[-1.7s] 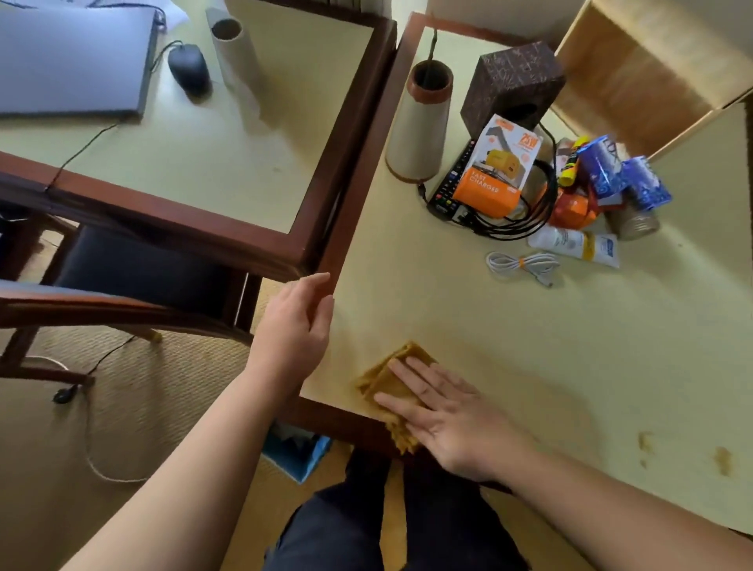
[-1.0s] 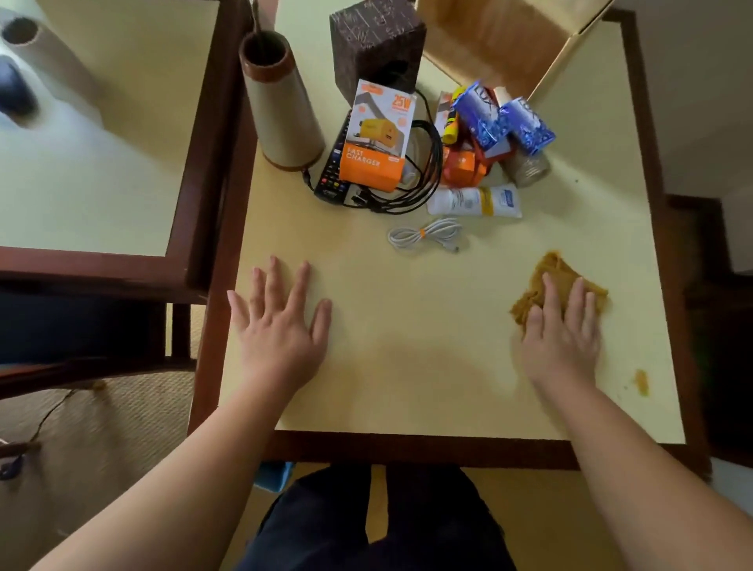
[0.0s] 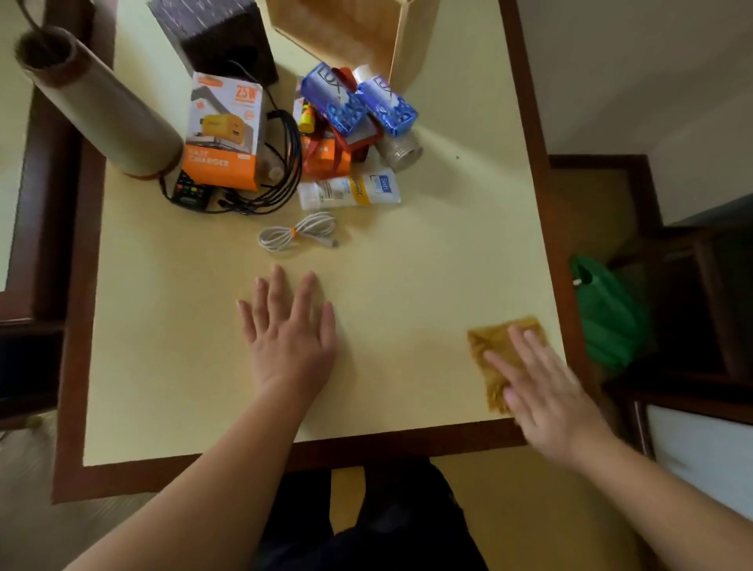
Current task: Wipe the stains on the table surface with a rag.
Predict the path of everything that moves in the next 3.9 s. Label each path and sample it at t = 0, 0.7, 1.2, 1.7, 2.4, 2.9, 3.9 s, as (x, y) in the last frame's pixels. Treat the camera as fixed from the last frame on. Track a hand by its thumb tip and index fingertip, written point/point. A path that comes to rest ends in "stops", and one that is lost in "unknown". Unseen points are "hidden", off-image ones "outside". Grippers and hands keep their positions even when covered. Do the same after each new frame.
mustard yellow rag: (508, 359) (531, 213) (511, 248) (429, 364) (467, 391) (323, 327) (107, 388)
left hand: (325, 307)/(306, 274) (327, 306)/(307, 277) (326, 306)/(306, 275) (326, 307)/(307, 277) (325, 307)/(306, 279) (189, 365)/(172, 333) (70, 429)/(54, 394)
right hand: (507, 387)/(491, 345) (523, 227)/(516, 193) (517, 270)/(490, 243) (463, 396)/(421, 373) (449, 428)/(449, 377) (322, 362)/(303, 317) (142, 430)/(91, 415)

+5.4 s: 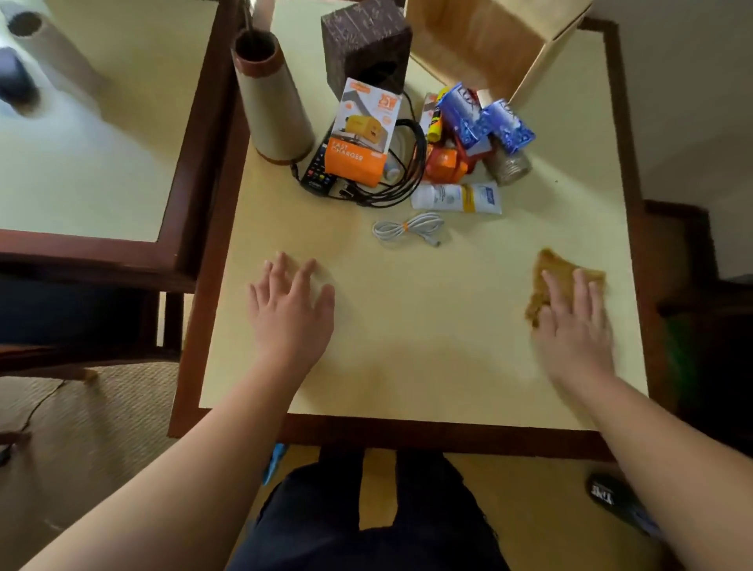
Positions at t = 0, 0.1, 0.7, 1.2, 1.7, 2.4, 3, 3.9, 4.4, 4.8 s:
mustard yellow rag: (565, 287) (582, 274) (612, 263) (635, 265) (543, 335) (524, 286) (648, 379) (345, 296) (202, 397) (170, 391)
left hand: (329, 286)/(312, 262) (347, 289)/(330, 264) (377, 289)/(357, 263) (384, 288)/(359, 263) (385, 288)/(358, 262) (382, 288)/(358, 264) (376, 289)/(356, 265) (282, 369)/(274, 335) (138, 350)/(142, 332) (130, 304)/(130, 282)
right hand: (550, 303)/(553, 266) (550, 280)/(568, 250) (575, 274)/(590, 243) (617, 282)/(608, 250) (556, 369)/(521, 349) (528, 314)/(499, 288) (617, 389)/(636, 357) (338, 327)/(330, 285) (245, 426)/(204, 418) (194, 412)/(153, 398)

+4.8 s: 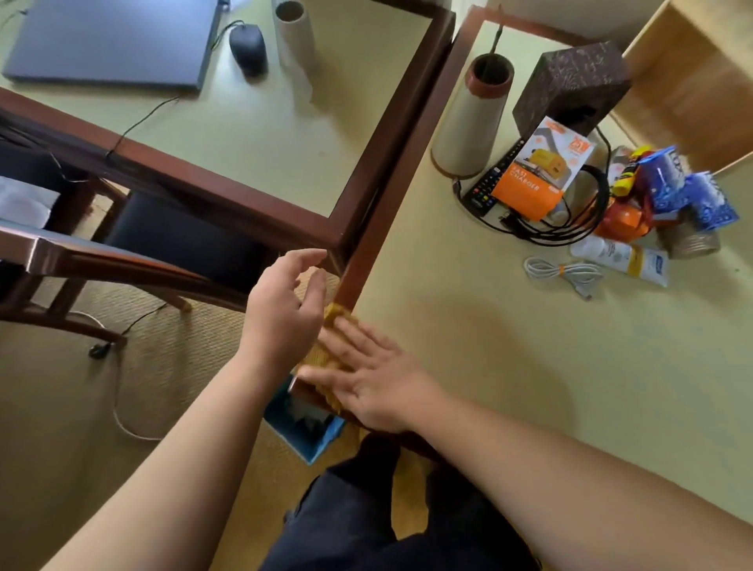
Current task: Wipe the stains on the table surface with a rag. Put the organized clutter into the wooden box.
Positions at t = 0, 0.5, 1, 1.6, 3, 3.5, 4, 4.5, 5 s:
mustard yellow rag: (326, 357) (475, 406) (668, 453) (750, 482) outside stops
wooden box: (694, 82) (694, 82) (694, 82) (694, 82) (694, 82) (694, 82) (734, 83) outside (645, 346)
left hand: (321, 270)/(324, 251) (427, 298)/(424, 273) (512, 309)/(490, 282) (565, 318)/(535, 282) (573, 319)/(547, 294) (735, 45)/outside outside outside (623, 239)/(608, 241)
right hand: (328, 381)/(298, 356) (484, 444)/(456, 415) (658, 491)/(641, 445) (738, 525)/(713, 474) (752, 310)/outside outside outside outside outside

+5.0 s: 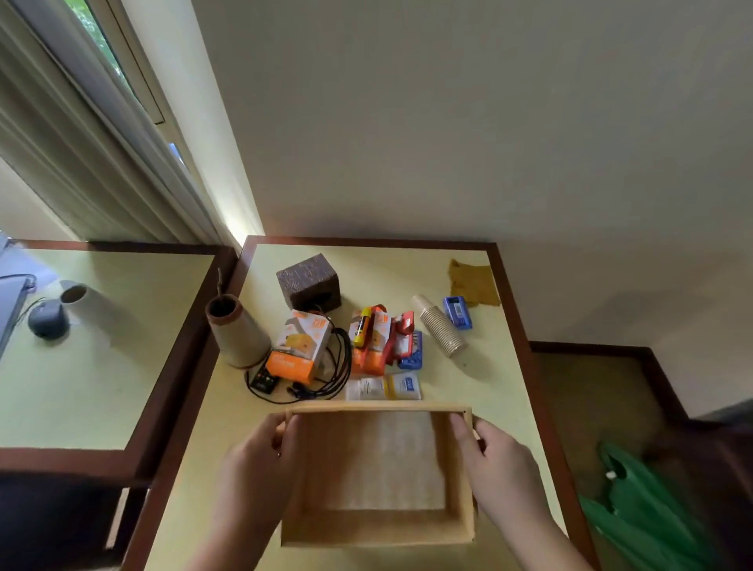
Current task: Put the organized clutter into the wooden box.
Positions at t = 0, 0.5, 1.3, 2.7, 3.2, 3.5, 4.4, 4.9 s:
wooden box: (379, 473) (379, 498) (378, 501) stops
orange and white charger box: (299, 347) (299, 347) (308, 337) (342, 502) (343, 501) (344, 496) (341, 517) (339, 529)
left hand: (295, 418)/(296, 417) (306, 446)/(306, 450) (328, 359)/(291, 327) (376, 518)/(313, 473) (377, 525)/(314, 478) (371, 530)/(319, 482) (360, 494)/(360, 456) (374, 482)/(362, 470)
right hand: (457, 415)/(462, 453) (450, 444)/(459, 484) (450, 439)/(450, 455) (454, 442)/(453, 459) (454, 442)/(452, 461) (453, 443)/(453, 464) (453, 443)/(453, 459) (444, 437)/(459, 438)

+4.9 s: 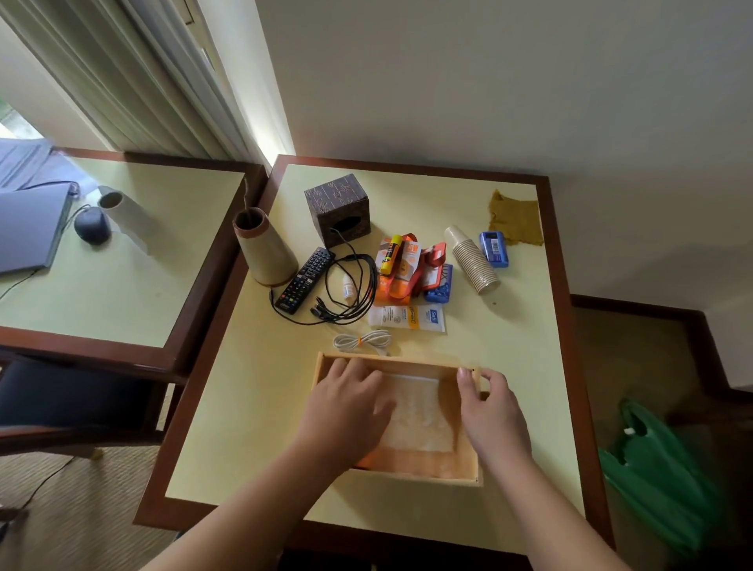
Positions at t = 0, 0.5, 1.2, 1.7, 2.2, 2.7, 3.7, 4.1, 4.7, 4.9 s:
orange and white charger box: (398, 272) (398, 272) (398, 272) (396, 269) (392, 270) (415, 279) (401, 426) stops
yellow glue stick: (391, 254) (390, 249) (438, 292) hidden hidden hidden (442, 313) stops
red lanyard with badge: (427, 267) (423, 250) (427, 269) (420, 267) stops
left hand: (389, 398)/(378, 387) (375, 369)/(361, 354) (374, 367)/(359, 357) (375, 369)/(359, 357) (376, 368)/(360, 357) (372, 369)/(358, 359) (356, 358)/(353, 362) stops
right hand: (464, 366)/(479, 371) (381, 252)/(404, 248) (439, 310)/(448, 300) (391, 261)/(416, 251) (367, 245)/(403, 229) (391, 265)/(454, 232) (384, 401)/(424, 382) (383, 404)/(414, 381) (411, 331)/(408, 305) (414, 323)/(410, 304)

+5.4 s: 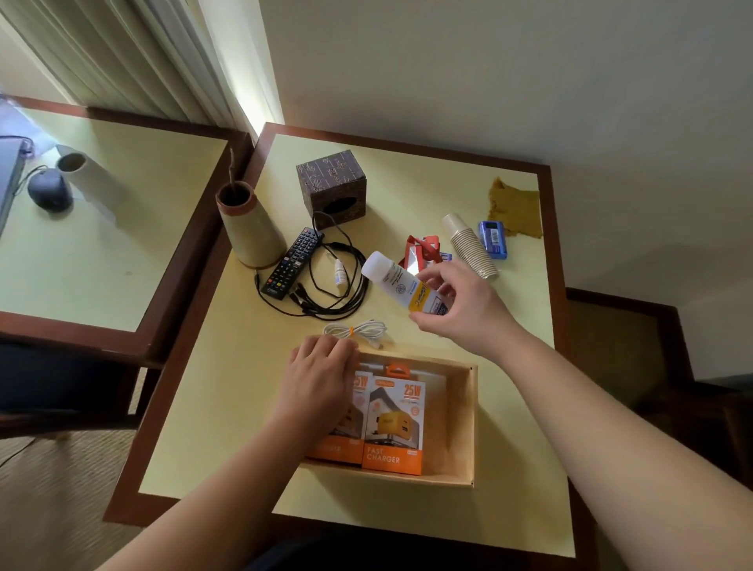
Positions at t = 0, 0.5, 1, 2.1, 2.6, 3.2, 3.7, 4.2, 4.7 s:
white and yellow cream tube: (405, 285) (452, 425) (442, 444) (437, 424) stops
yellow glue stick: (441, 306) (441, 306) (441, 306) (441, 306) (441, 306) (437, 307) (437, 321) (454, 301) (434, 394)
left hand: (355, 353)/(352, 353) (354, 353)/(349, 354) (355, 353)/(351, 353) (370, 384)/(370, 359) (397, 413)/(396, 368) (373, 401)/(349, 340) stops
right hand: (411, 315)/(418, 281) (470, 406)/(439, 392) (462, 429)/(434, 422) (424, 407)/(431, 369) (436, 442)/(426, 403) (447, 312)/(432, 294) (441, 318)/(436, 306) (455, 308)/(459, 302) (442, 402)/(444, 411)

